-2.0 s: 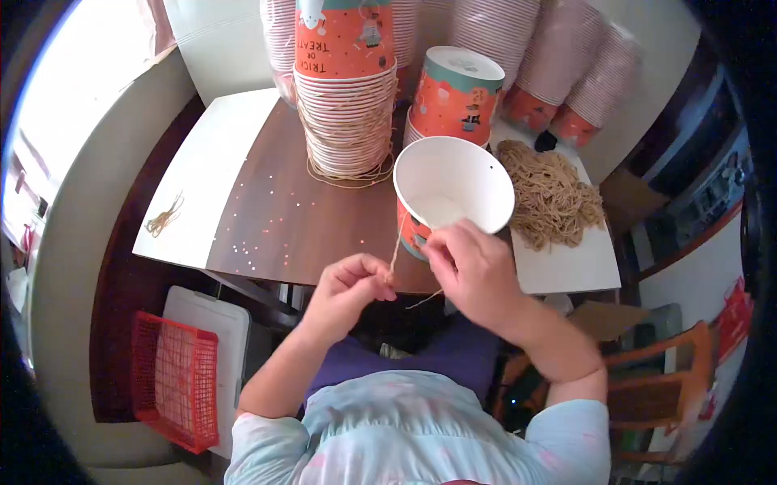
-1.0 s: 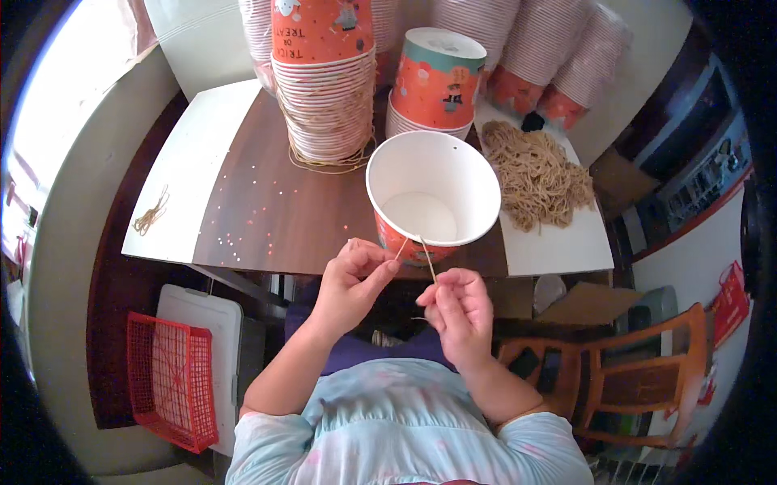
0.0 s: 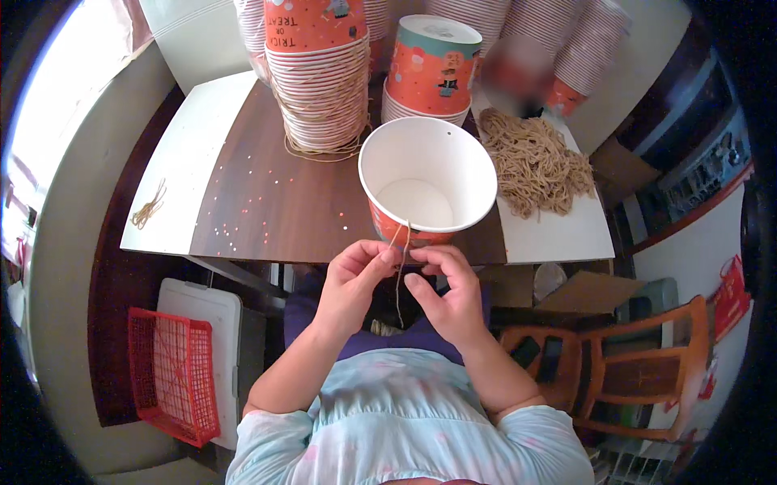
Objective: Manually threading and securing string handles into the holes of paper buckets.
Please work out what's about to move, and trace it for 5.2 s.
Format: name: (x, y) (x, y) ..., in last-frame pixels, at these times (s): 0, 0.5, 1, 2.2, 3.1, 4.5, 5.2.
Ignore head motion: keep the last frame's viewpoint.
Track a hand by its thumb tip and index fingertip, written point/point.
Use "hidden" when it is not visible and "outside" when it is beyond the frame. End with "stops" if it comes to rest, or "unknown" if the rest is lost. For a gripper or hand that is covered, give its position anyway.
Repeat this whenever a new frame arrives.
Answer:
orange Halloween paper bucket: (426, 182) (420, 177) (421, 178) (421, 181) (419, 183) (380, 175) (363, 173)
piece of tan twine: (403, 249) (391, 234) (415, 236) (402, 249) (396, 242) (366, 246) (371, 242)
left hand: (386, 250)/(392, 252) (383, 258)/(388, 258) (362, 254)/(372, 242) (387, 247)/(404, 220) (379, 264)/(396, 234) (360, 252)/(355, 246) (357, 261)/(358, 244)
right hand: (407, 278)/(415, 254) (386, 270)/(396, 245) (422, 271)/(417, 268) (391, 287)/(399, 279) (408, 265)/(414, 253) (373, 250)/(364, 238) (383, 237)/(369, 240)

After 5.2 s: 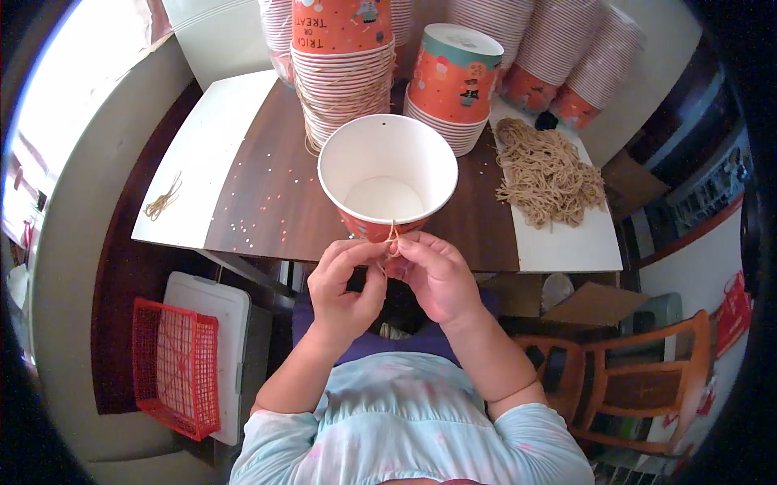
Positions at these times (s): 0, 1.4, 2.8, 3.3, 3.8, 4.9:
piece of tan twine: (392, 245) (401, 239) stops
left hand: (378, 263)/(379, 246) (393, 257)/(391, 244) (397, 253)/(394, 249) (387, 249)/(387, 247) (389, 243)/(388, 245) (388, 240)/(390, 245)
right hand: (404, 240)/(390, 242) (412, 237)/(401, 235) (416, 234)/(410, 234) (415, 224)/(402, 225) (413, 233)/(408, 231) (414, 236)/(412, 243)

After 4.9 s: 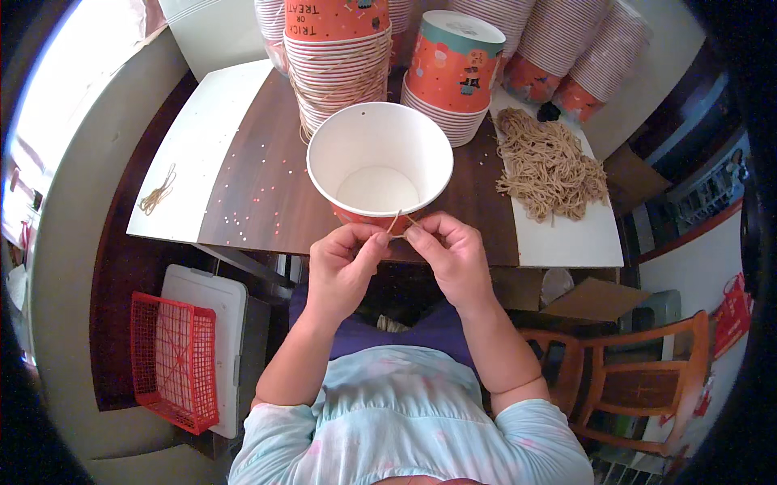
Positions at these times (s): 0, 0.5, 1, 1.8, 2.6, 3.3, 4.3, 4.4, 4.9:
orange Halloween paper bucket: (379, 166) (379, 164) (381, 164) (381, 167) (380, 166) (377, 169) (423, 174) stops
piece of tan twine: (397, 230) (398, 227) (393, 231) (392, 231) (388, 234) (382, 276) (382, 214) (372, 216) (463, 169)
left hand: (383, 233)/(386, 238) (388, 237)/(391, 232) (370, 230)/(381, 232) (375, 239)/(380, 238) (371, 246)/(375, 248) (371, 317)/(376, 317) (298, 184)/(291, 201) (363, 160)/(352, 179) (350, 175)/(344, 202)
right hand: (411, 229)/(409, 236) (396, 240)/(396, 240) (401, 235)/(400, 238) (405, 234)/(403, 238) (405, 223)/(413, 220) (384, 255)/(382, 247) (473, 210)/(468, 116) (403, 199)/(377, 117) (462, 165)/(458, 152)

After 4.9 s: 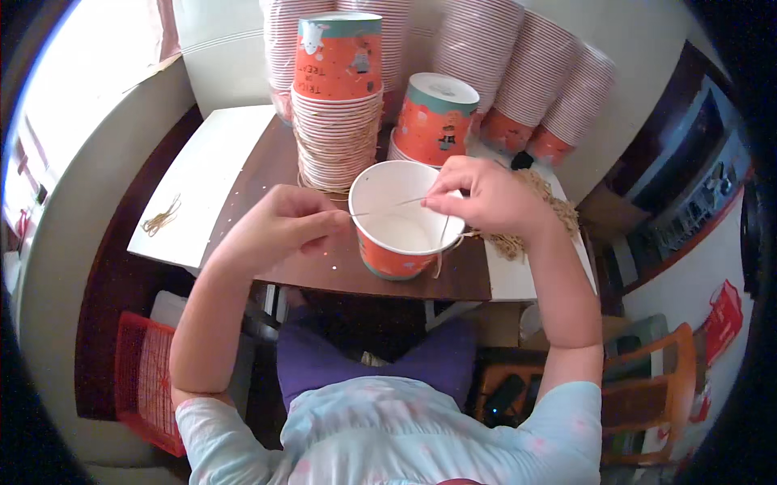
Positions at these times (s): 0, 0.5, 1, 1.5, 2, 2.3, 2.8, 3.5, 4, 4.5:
orange Halloween paper bucket: (404, 219) (404, 219) (404, 219) (417, 235) (415, 238) (414, 238) (413, 210) (405, 196) (402, 188) (410, 211)
piece of tan twine: (435, 212) (404, 254) (406, 257) (462, 278) (462, 280) (461, 281) (377, 215) (395, 244) (429, 214) (460, 258)
left hand: (346, 215)/(340, 237) (357, 201)/(367, 231) (358, 232)/(360, 235) (362, 204)/(368, 198) (360, 201)/(370, 201) (365, 200)/(375, 201) (356, 223)/(356, 228) (384, 251)/(391, 264) (372, 231)/(359, 207) (366, 184)/(364, 182)
right hand: (435, 209)/(432, 199) (374, 221)/(372, 217) (379, 227)/(379, 224) (386, 193)/(390, 194) (383, 200)/(388, 203) (380, 199)/(382, 203) (373, 213)/(376, 216) (402, 260)/(404, 253) (416, 230)/(417, 229) (402, 211)/(402, 209)

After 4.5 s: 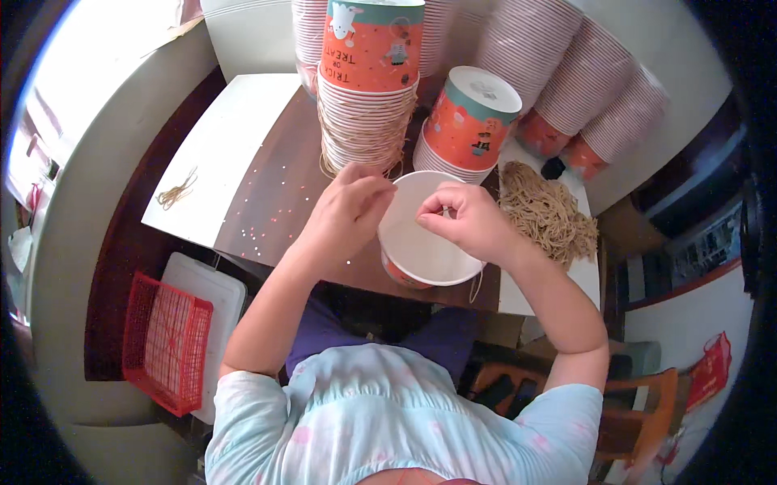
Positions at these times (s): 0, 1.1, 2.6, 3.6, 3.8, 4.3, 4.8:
orange Halloween paper bucket: (431, 230) (439, 225) (435, 231) (438, 237) (432, 239) (428, 240) (395, 225)
piece of tan twine: (474, 281) (491, 229) (491, 219) (412, 262) (393, 245) (381, 260) (380, 283)
left hand: (390, 194)/(387, 189) (374, 253)/(382, 235) (373, 244)/(370, 245) (403, 259)/(407, 255) (392, 272)/(396, 271) (377, 281)/(376, 270) (375, 295)/(374, 290)
right hand: (423, 224)/(424, 220) (403, 245)/(402, 246) (392, 238)/(387, 231) (424, 278)/(426, 267) (395, 227)/(404, 210) (398, 281)/(406, 272) (398, 296)/(403, 287)

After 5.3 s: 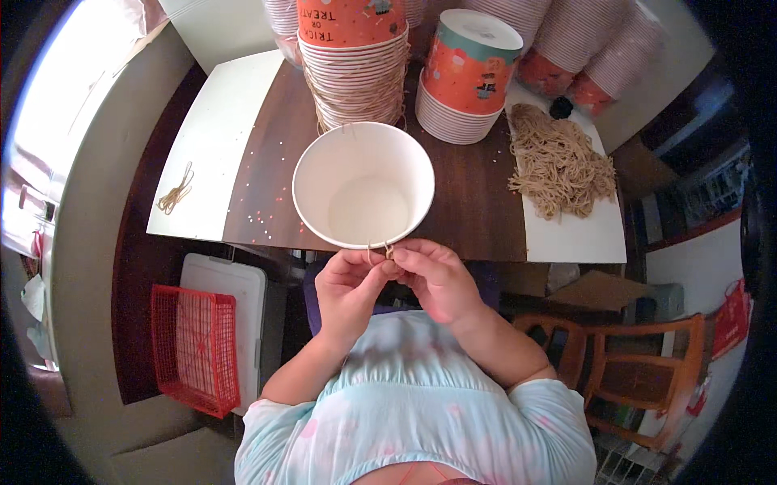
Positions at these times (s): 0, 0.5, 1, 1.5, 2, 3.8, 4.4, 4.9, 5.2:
orange Halloween paper bucket: (363, 186) (366, 186) (361, 186) (359, 182) (363, 184) (368, 171) outside outside outside
piece of tan twine: (379, 249) (384, 250) (378, 249) (369, 240) (360, 221) (377, 193) hidden hidden hidden
left hand: (386, 265)/(378, 258) (387, 269)/(385, 256) (375, 268)/(374, 264) (372, 265)/(373, 258) (360, 260)/(362, 256) (313, 240)/(307, 226) outside (338, 55)/(287, 16) (455, 123)/(406, 79)
right hand: (404, 251)/(389, 252) (402, 253)/(391, 254) (396, 248)/(380, 250) (389, 248)/(375, 252) (393, 245)/(393, 244) (388, 116)/(381, 106) outside (417, 27)/(431, 6) (479, 48)/(493, 32)

